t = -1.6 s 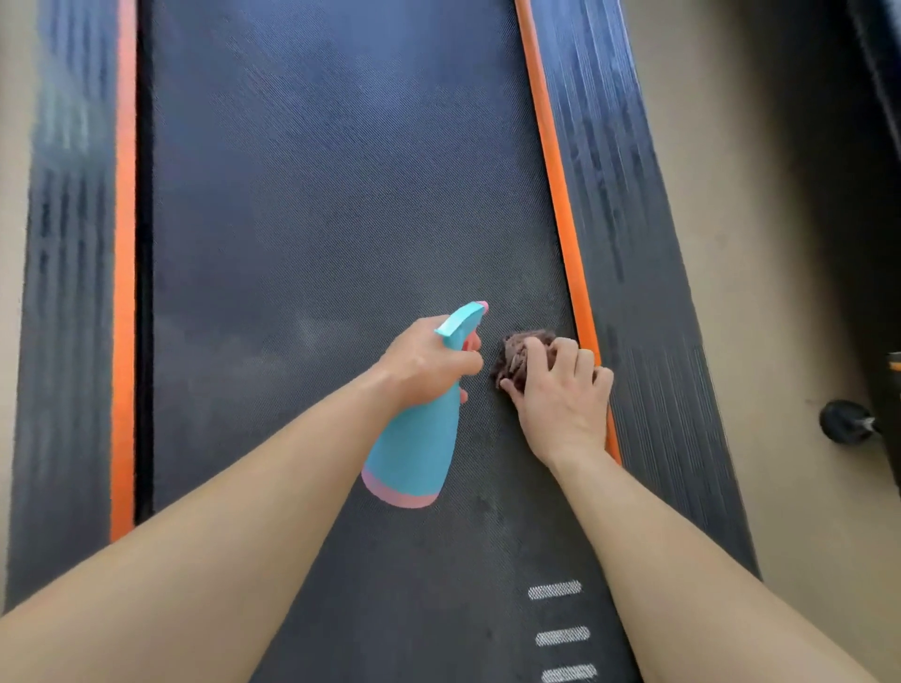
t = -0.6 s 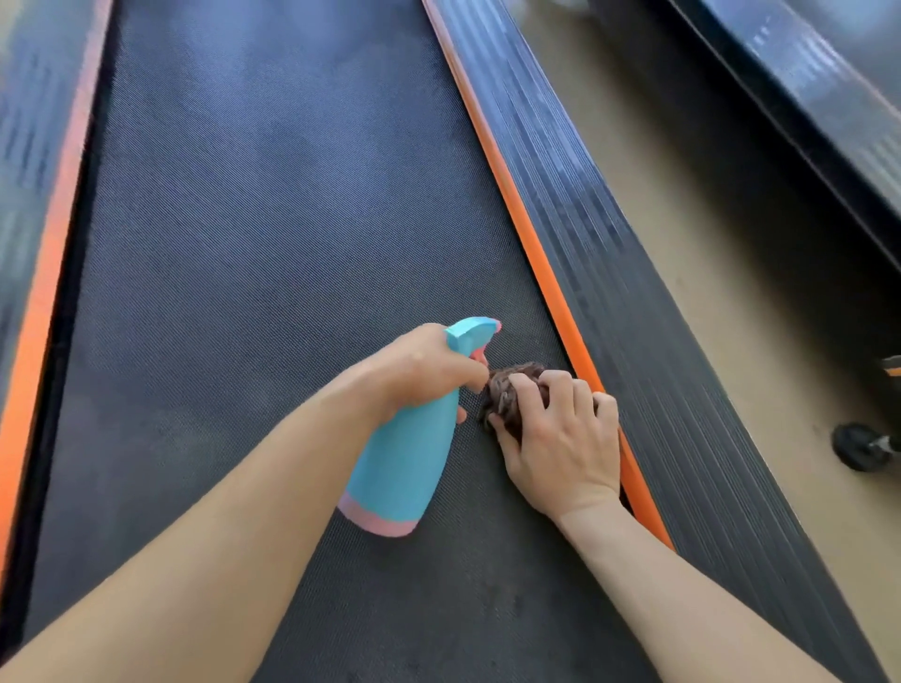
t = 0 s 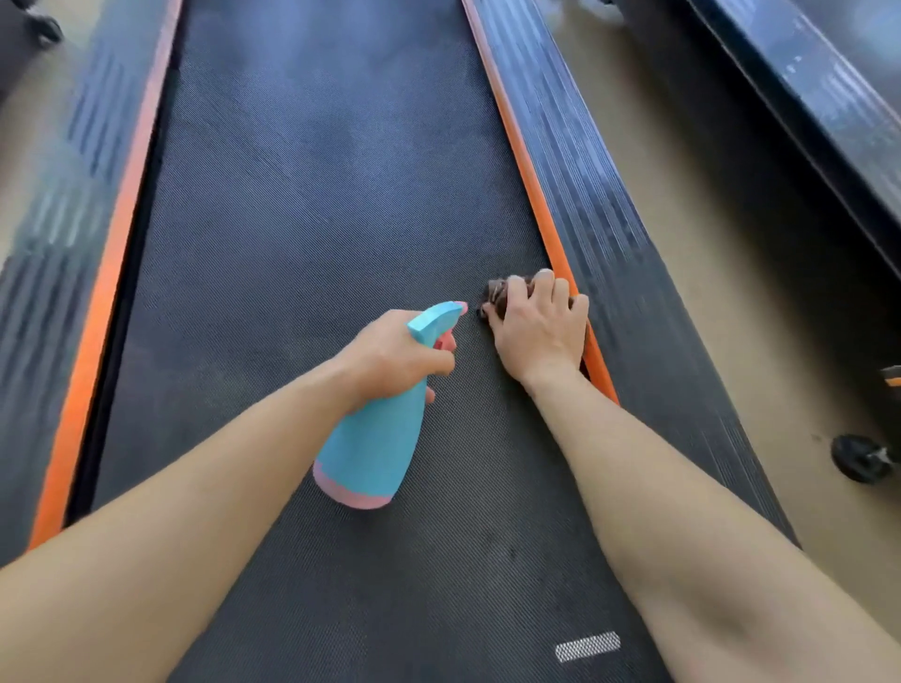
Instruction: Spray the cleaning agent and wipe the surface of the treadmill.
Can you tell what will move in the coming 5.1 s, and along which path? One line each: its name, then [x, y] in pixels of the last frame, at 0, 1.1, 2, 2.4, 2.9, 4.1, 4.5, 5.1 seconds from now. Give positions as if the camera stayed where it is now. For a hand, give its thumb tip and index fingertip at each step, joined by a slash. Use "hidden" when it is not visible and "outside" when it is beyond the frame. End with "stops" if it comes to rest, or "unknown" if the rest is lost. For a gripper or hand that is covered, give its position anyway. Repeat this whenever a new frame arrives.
blue and pink spray bottle: [387, 420] [389, 409] [356, 472] [351, 517] [340, 549] [288, 502] [281, 509] [278, 503]
crumpled brown cloth: [501, 296] [489, 284] [453, 385] [453, 384] [461, 427] [422, 312] [403, 340] [373, 359]
left hand: [450, 369]/[447, 359] [445, 355]/[439, 344] [388, 415]/[403, 383] [386, 452]/[397, 426] [390, 480]/[398, 459] [318, 433]/[341, 401] [315, 441]/[341, 401] [317, 433]/[328, 407]
right hand: [492, 304]/[519, 290] [481, 294]/[509, 280] [449, 399]/[468, 370] [444, 397]/[464, 363] [450, 441]/[486, 417] [409, 324]/[442, 306] [394, 351]/[422, 327] [364, 376]/[392, 353]

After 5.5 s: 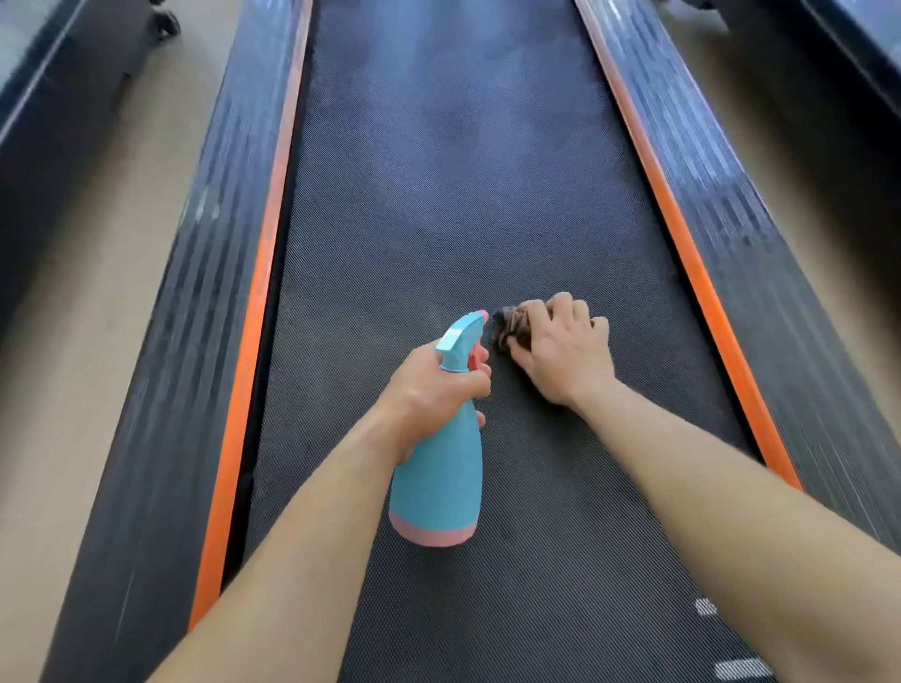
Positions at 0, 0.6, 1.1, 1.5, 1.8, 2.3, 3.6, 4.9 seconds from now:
blue and pink spray bottle: [446, 445] [457, 509] [401, 485] [361, 454] [367, 447] [370, 446] [303, 439] [259, 538]
crumpled brown cloth: [514, 327] [551, 434] [509, 364] [475, 389] [477, 307] [445, 292] [387, 435] [398, 438]
left hand: [484, 388]/[488, 370] [505, 451]/[500, 431] [440, 419]/[440, 396] [400, 384]/[398, 351] [398, 387]/[402, 354] [394, 383]/[398, 361] [331, 376]/[329, 336] [293, 465]/[298, 426]
right hand: [510, 339]/[531, 313] [548, 453]/[564, 420] [504, 379]/[523, 349] [469, 405]/[485, 377] [469, 317]/[496, 304] [437, 301]/[464, 286] [384, 457]/[402, 422] [389, 453]/[417, 427]

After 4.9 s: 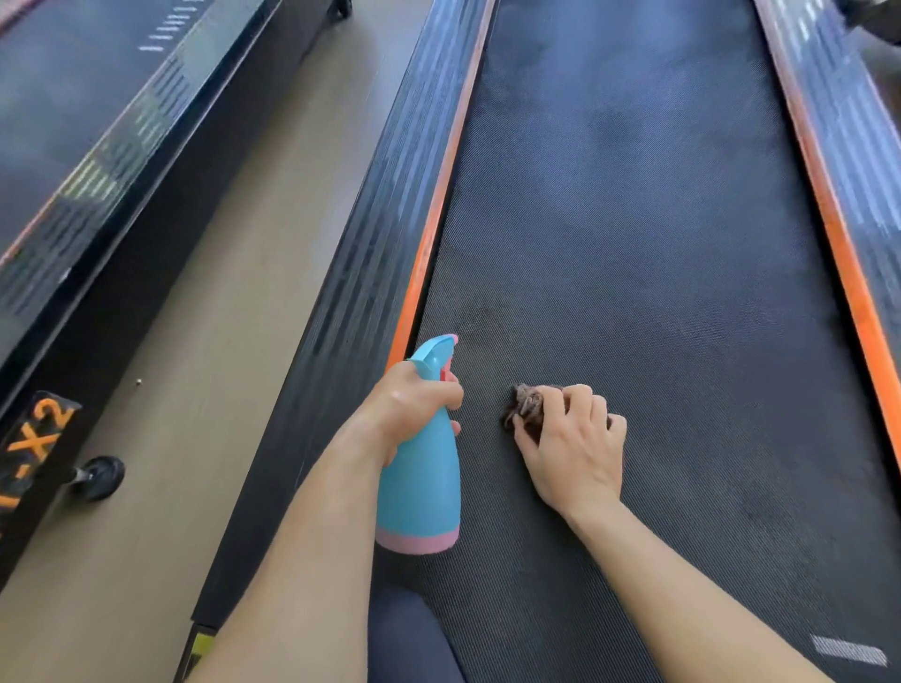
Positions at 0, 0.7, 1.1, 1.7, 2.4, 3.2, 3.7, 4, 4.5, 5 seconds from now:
blue and pink spray bottle: [424, 456] [403, 399] [403, 397] [404, 398] [401, 398] [404, 400] [405, 401] [405, 402] [421, 427] [396, 492]
crumpled brown cloth: [529, 408] [470, 347] [458, 347] [440, 313] [446, 246] [447, 300] [448, 308] [458, 389] [471, 413] [471, 356]
left hand: [462, 403]/[467, 372] [427, 346]/[430, 313] [423, 346]/[424, 315] [421, 346]/[427, 306] [418, 344]/[418, 307] [413, 347]/[418, 335] [419, 347]/[424, 323] [418, 349]/[423, 329] [438, 368]/[445, 310] [417, 431]/[421, 364]
right hand: [519, 419]/[547, 403] [469, 358]/[485, 335] [457, 361]/[474, 341] [436, 322]/[454, 303] [439, 261]/[459, 244] [446, 311]/[456, 285] [446, 319]/[459, 297] [454, 405]/[461, 373] [465, 433]/[483, 404] [470, 372]/[490, 349]

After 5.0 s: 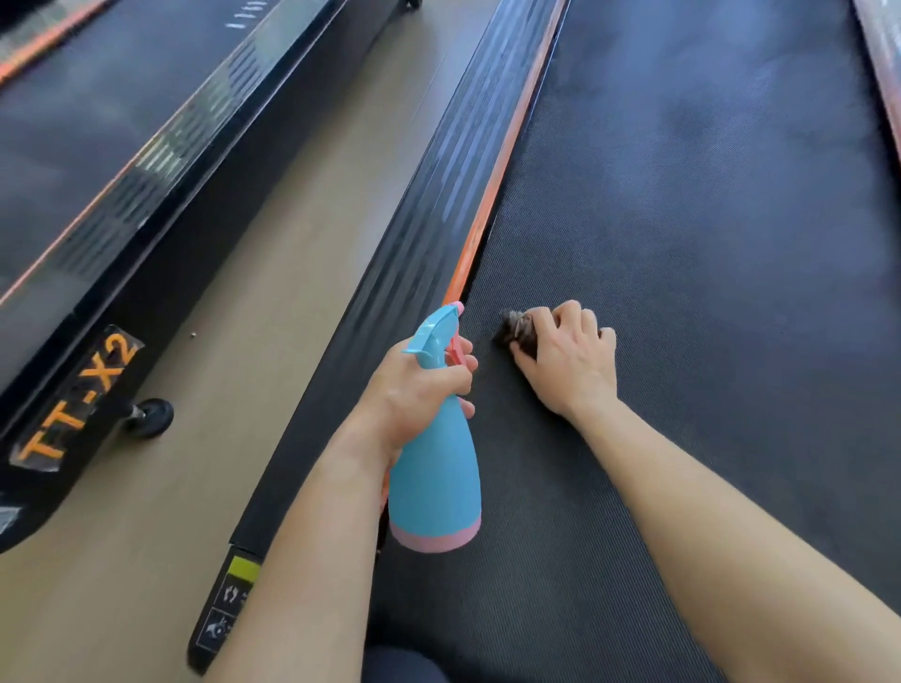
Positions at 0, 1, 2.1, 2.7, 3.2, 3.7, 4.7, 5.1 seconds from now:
blue and pink spray bottle: [438, 442] [416, 605] [376, 510] [379, 502] [379, 503] [430, 493] [750, 515] [721, 504]
crumpled brown cloth: [518, 330] [525, 444] [455, 392] [463, 342] [453, 382] [532, 391] [779, 486] [788, 486]
left hand: [465, 383]/[474, 321] [444, 522]/[444, 506] [404, 445]/[416, 378] [408, 435]/[419, 375] [410, 433]/[420, 380] [467, 433]/[483, 366] [818, 486]/[854, 428] [796, 487]/[852, 441]
right hand: [516, 345]/[538, 325] [520, 465]/[544, 431] [459, 407]/[476, 379] [457, 356]/[477, 331] [453, 396]/[468, 368] [532, 405]/[551, 379] [756, 493]/[805, 479] [779, 499]/[821, 492]

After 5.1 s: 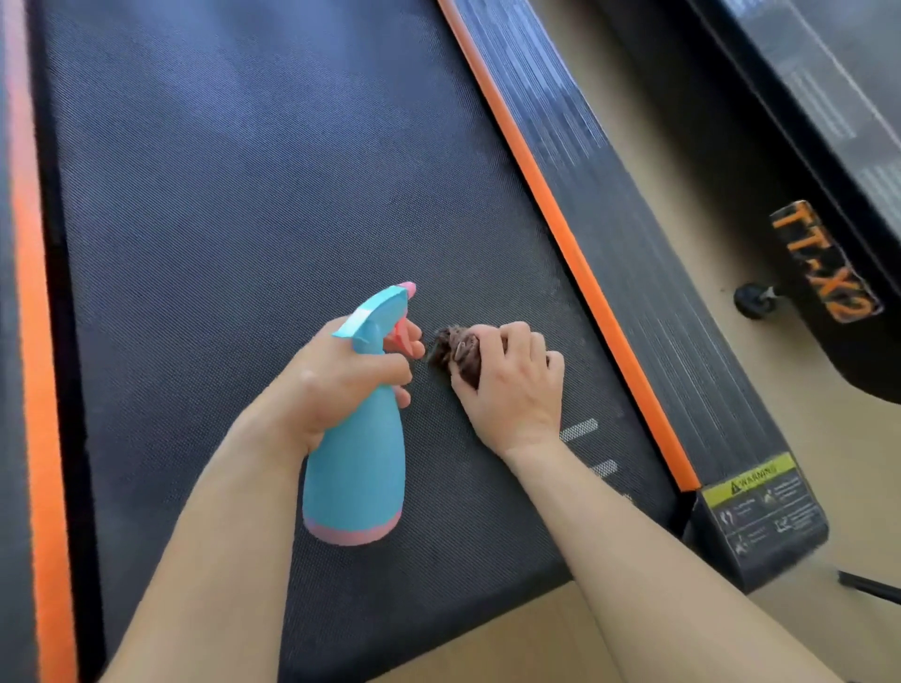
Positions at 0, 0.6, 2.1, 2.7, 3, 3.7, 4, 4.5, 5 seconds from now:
blue and pink spray bottle: [362, 430] [458, 399] [382, 367] [382, 366] [387, 365] [401, 369] [415, 364] [419, 367] [419, 372]
crumpled brown cloth: [459, 351] [519, 382] [461, 286] [446, 244] [452, 322] [478, 250] [520, 327] [506, 266] [495, 228]
left hand: [409, 376]/[432, 311] [510, 349]/[502, 326] [406, 306]/[414, 247] [413, 305]/[417, 276] [423, 308]/[425, 279] [442, 313]/[449, 278] [450, 309]/[462, 253] [453, 308]/[466, 250] [451, 313]/[467, 245]
right hand: [456, 366]/[481, 341] [512, 397]/[539, 374] [459, 293]/[478, 272] [438, 256]/[462, 236] [451, 336]/[470, 313] [474, 263]/[502, 250] [518, 347]/[548, 328] [509, 279]/[537, 270] [495, 240]/[523, 234]

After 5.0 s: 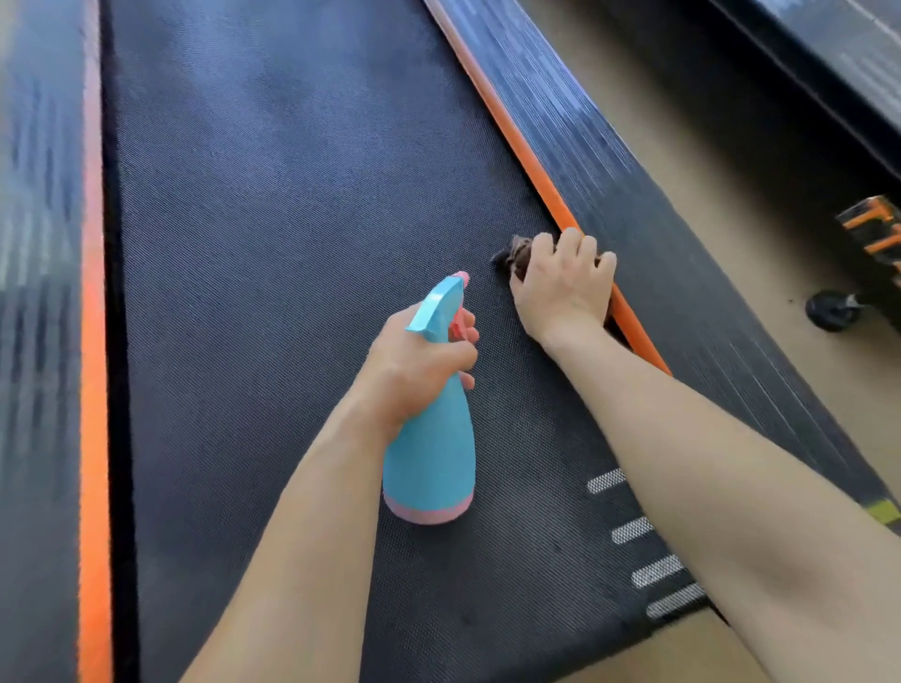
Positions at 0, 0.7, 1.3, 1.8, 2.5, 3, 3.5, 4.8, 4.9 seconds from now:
blue and pink spray bottle: [436, 415] [445, 432] [542, 620] [535, 632] [480, 531] [489, 520] [479, 518] [451, 538] [452, 541]
crumpled brown cloth: [517, 258] [556, 386] [621, 515] [622, 516] [581, 347] [642, 450] [574, 334] [584, 460] [585, 493]
left hand: [468, 351]/[479, 281] [494, 371]/[492, 327] [601, 539]/[601, 511] [597, 565]/[586, 533] [533, 453]/[540, 412] [546, 447]/[531, 429] [531, 444]/[529, 412] [507, 462]/[496, 416] [504, 461]/[491, 433]
right hand: [517, 270]/[547, 261] [558, 407]/[591, 388] [626, 541]/[666, 515] [628, 544]/[672, 525] [575, 364]/[614, 358] [634, 489]/[643, 428] [578, 357]/[592, 325] [588, 489]/[597, 450] [593, 524]/[600, 482]

